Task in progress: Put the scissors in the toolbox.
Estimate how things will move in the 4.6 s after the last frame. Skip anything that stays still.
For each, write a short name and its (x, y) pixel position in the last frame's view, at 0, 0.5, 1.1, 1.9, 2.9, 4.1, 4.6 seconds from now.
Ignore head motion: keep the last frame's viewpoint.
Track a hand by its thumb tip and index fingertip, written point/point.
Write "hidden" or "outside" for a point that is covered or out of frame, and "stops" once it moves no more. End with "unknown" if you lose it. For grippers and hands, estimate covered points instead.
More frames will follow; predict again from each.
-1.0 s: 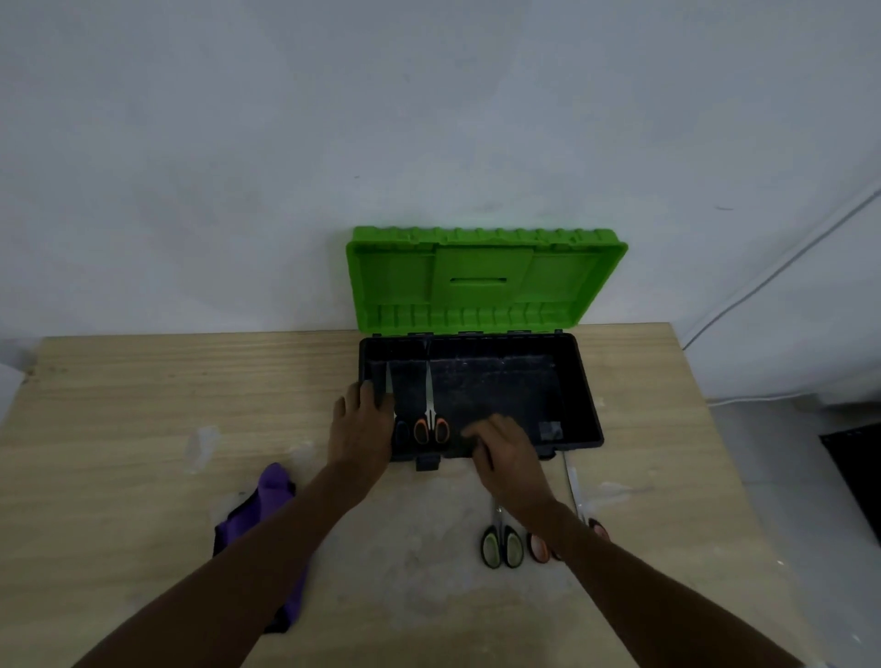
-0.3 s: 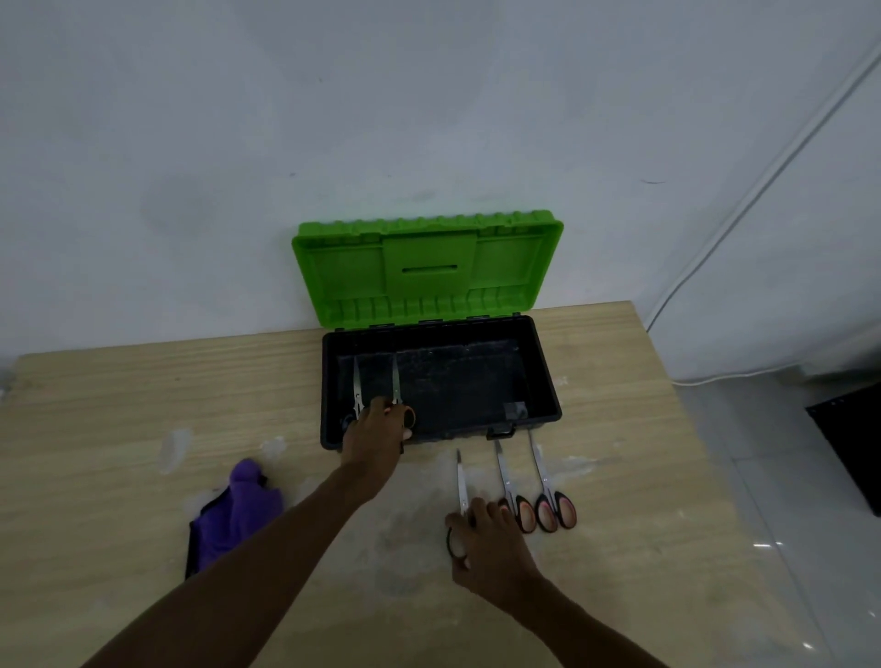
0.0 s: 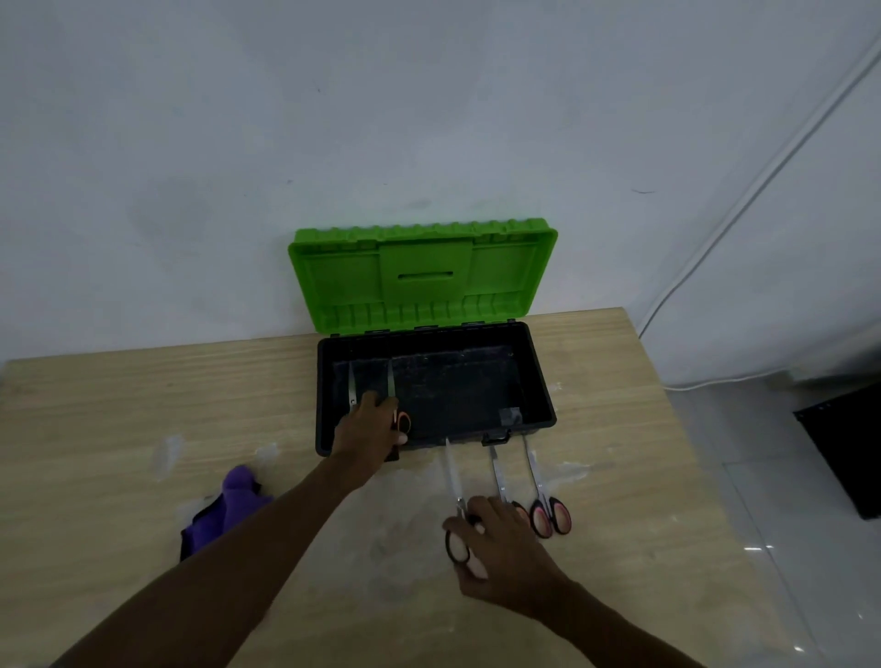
green-and-black handled scissors: (460, 510) (438, 395) (429, 398) stops
orange-and-black handled scissors: (502, 493) (502, 493) (502, 493) (504, 493) (467, 390) (467, 399) (467, 399)
red-and-black handled scissors: (542, 494) (542, 494) (542, 494) (542, 494) (542, 494) (543, 494) (538, 516)
left hand: (404, 437)/(392, 403) (397, 437)/(376, 389) (397, 436)/(379, 387) (422, 443)/(437, 416) (425, 428)/(398, 440) (474, 473)/(472, 415) (472, 461)/(474, 416)
right hand: (456, 568)/(448, 527) (429, 431)/(429, 400) (428, 418)/(424, 402) (499, 544)/(497, 512) (456, 420)/(457, 394) (531, 540)/(533, 506) (530, 571)/(523, 531)

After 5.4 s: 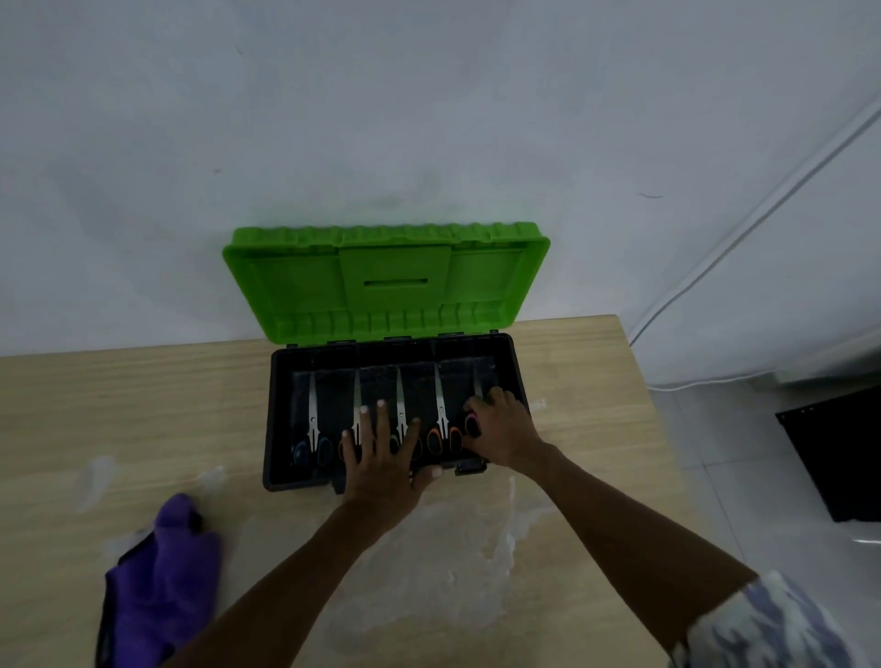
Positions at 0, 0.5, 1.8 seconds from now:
black toolbox with green lid: (392, 351) (392, 351) (407, 407)
left hand: (442, 458)/(416, 421) (393, 400)/(389, 370) (339, 527)/(335, 473)
right hand: (461, 436)/(471, 407) (479, 341)/(467, 325) (443, 500)/(450, 448)

